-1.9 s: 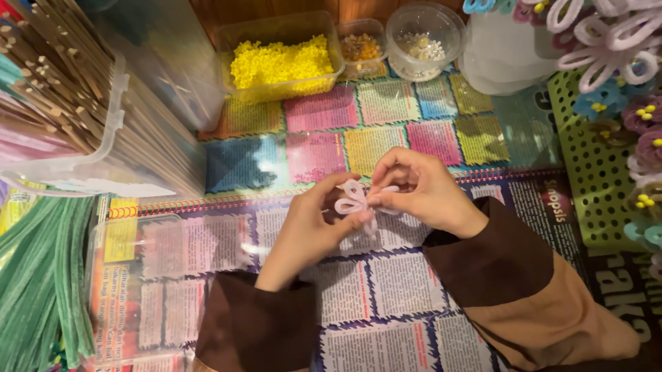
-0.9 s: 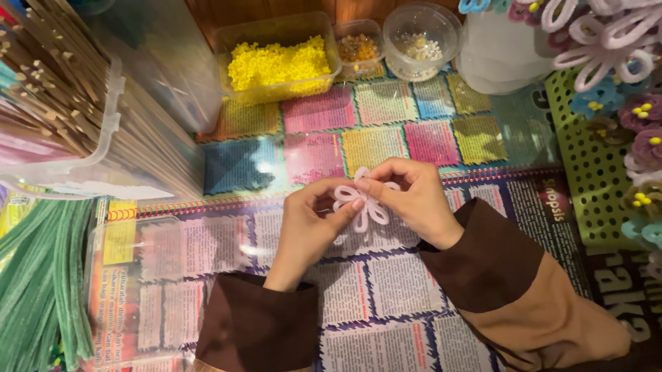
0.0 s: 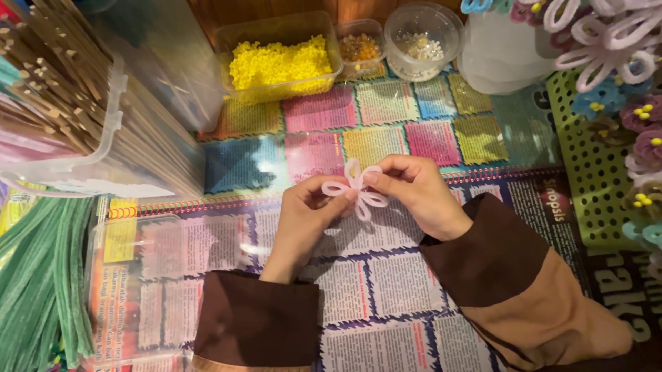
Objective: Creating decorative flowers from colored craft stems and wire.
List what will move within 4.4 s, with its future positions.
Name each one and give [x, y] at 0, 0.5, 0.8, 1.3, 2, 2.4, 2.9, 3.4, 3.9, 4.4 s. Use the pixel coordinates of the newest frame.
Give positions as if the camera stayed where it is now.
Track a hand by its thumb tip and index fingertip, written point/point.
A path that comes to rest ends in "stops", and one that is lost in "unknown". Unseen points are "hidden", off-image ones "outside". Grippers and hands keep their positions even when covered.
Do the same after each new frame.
pale pink pipe-cleaner flower: [357, 190] [352, 188] [358, 179] [357, 185] [361, 194] [365, 202] [364, 204] [360, 194] [360, 188] [350, 195]
left hand: [350, 195]/[349, 187] [348, 193]/[349, 185] [336, 186]/[340, 176] [350, 196]/[342, 171] [350, 194]/[351, 192] [354, 204]/[356, 194] [350, 205]/[348, 203] [336, 182]/[348, 183] [344, 204]/[347, 165] [336, 185]/[343, 180]
right hand: [374, 178]/[368, 177] [373, 177]/[367, 166] [375, 179]/[369, 168] [371, 182]/[362, 170] [365, 197]/[365, 191] [366, 184]/[361, 182] [375, 186]/[372, 183] [379, 169]/[365, 161] [368, 191]/[361, 170] [358, 196]/[352, 186]

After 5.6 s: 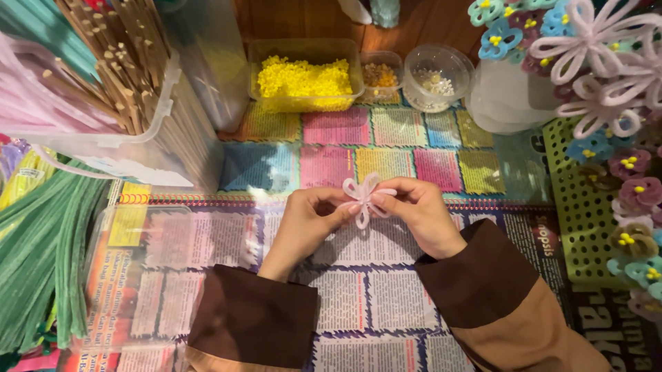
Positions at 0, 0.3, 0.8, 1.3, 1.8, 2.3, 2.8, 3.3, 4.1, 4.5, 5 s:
left hand: [356, 209]/[356, 206] [358, 211]/[353, 190] [355, 210]/[356, 200] [358, 211]/[357, 201] [358, 205]/[358, 196] [354, 200]/[355, 191] [357, 203]/[354, 190] [355, 197]/[351, 186] [354, 197]/[350, 186] [355, 199]/[350, 186] [360, 204]/[356, 186]
right hand: [379, 198]/[375, 196] [374, 204]/[373, 207] [373, 208]/[370, 200] [372, 211]/[365, 206] [371, 208]/[370, 200] [378, 199]/[370, 190] [383, 194]/[378, 182] [390, 186]/[385, 183] [399, 181]/[388, 189] [397, 183]/[385, 190] [389, 190]/[380, 183]

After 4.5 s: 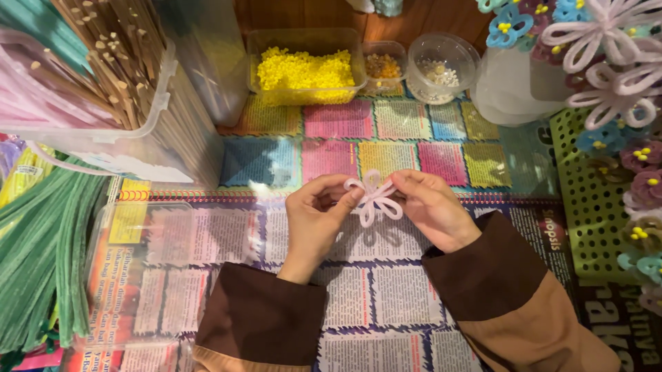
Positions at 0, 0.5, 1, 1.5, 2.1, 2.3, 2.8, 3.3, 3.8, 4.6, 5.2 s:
pale pink pipe-cleaner flower: [372, 197] [375, 203] [379, 212] [363, 188] [366, 191] [366, 189] [366, 190] [367, 203] [367, 198] [371, 217] [369, 205]
left hand: [358, 193]/[353, 180] [363, 199]/[359, 180] [369, 203]/[366, 179] [347, 187]/[341, 176] [356, 195]/[356, 193] [356, 194]/[357, 192] [353, 195]/[353, 187] [358, 208]/[360, 198] [359, 204]/[362, 189] [373, 220]/[368, 216] [366, 213]/[365, 205]
right hand: [401, 177]/[388, 184] [392, 184]/[383, 178] [392, 188]/[384, 190] [377, 203]/[371, 181] [377, 203]/[373, 184] [379, 201]/[375, 182] [378, 201]/[375, 179] [379, 204]/[371, 184] [390, 180]/[375, 180] [374, 203]/[381, 199] [397, 174]/[384, 174]

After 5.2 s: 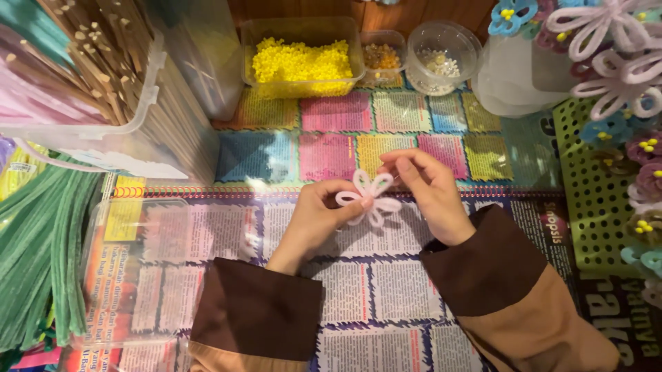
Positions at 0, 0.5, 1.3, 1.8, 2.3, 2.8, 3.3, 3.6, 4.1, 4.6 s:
pale pink pipe-cleaner flower: [368, 197] [357, 186] [360, 194] [362, 190] [359, 187] [358, 193] [357, 192] [363, 197] [340, 195] hidden
left hand: [366, 205]/[365, 197] [353, 187]/[355, 186] [357, 193]/[355, 195] [355, 191]/[352, 190] [353, 186]/[349, 188] [354, 190]/[357, 188] [352, 185]/[352, 180] [359, 194]/[359, 188] [341, 175]/[341, 169] [339, 174]/[342, 172]
right hand: [397, 166]/[383, 166] [383, 185]/[378, 171] [384, 185]/[375, 162] [388, 177]/[378, 176] [389, 172]/[379, 173] [380, 183]/[370, 158] [380, 184]/[375, 176] [378, 184]/[372, 171] [222, 128]/[212, 108] outside

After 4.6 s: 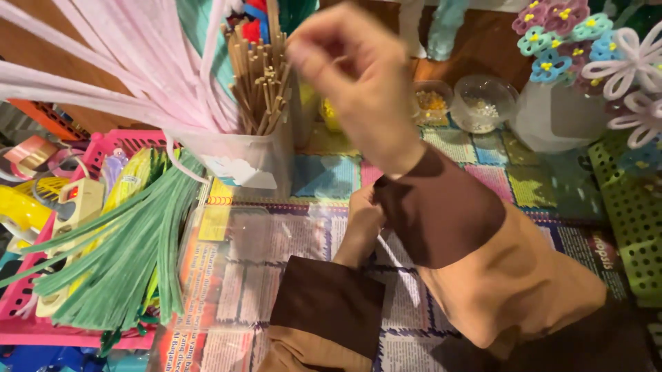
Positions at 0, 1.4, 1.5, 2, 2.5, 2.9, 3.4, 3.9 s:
thin wooden stick: hidden hidden hidden [439, 63] [451, 175] [429, 185] [438, 195] [428, 197]
left hand: [399, 196]/[401, 195] [392, 195]/[396, 182] [393, 197]/[398, 183] [395, 191]/[396, 180] [398, 190]/[399, 178] [400, 192]/[401, 184] [402, 195]/[402, 189] [404, 198]/[403, 194]
right hand: [293, 52]/[297, 51] [262, 70]/[271, 63] [297, 42]/[305, 37] [640, 42]/[628, 62] [536, 162]/[532, 161] [434, 198]/[435, 182] [463, 168]/[471, 172] [430, 203]/[428, 194]

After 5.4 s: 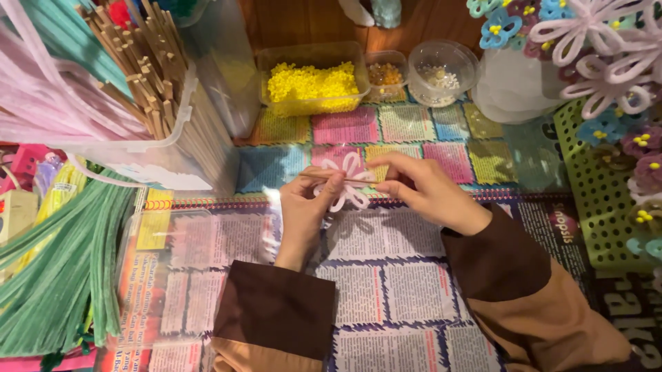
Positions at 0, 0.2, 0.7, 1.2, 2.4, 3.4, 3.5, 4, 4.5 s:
pale pink pipe-cleaner flower: [346, 182] [342, 169] [304, 169] [303, 165] [349, 163] [247, 116] [196, 101] [378, 174] [386, 165]
thin wooden stick: [370, 183] [385, 144] [374, 168] [369, 177] [387, 177] [335, 205] [312, 196] [365, 251] hidden
left hand: [340, 180]/[340, 176] [328, 178]/[325, 157] [301, 186]/[301, 150] [298, 179]/[302, 149] [318, 170]/[324, 140] [259, 128]/[265, 103] [220, 117]/[223, 91] [377, 189]/[385, 183] [395, 188]/[403, 187]
right hand: [380, 187]/[370, 169] [402, 157]/[390, 145] [392, 173]/[375, 165] [381, 182]/[367, 172] [372, 175]/[375, 166] [411, 259]/[381, 233] [431, 251]/[398, 222] [418, 215]/[428, 155] [411, 177]/[413, 162]

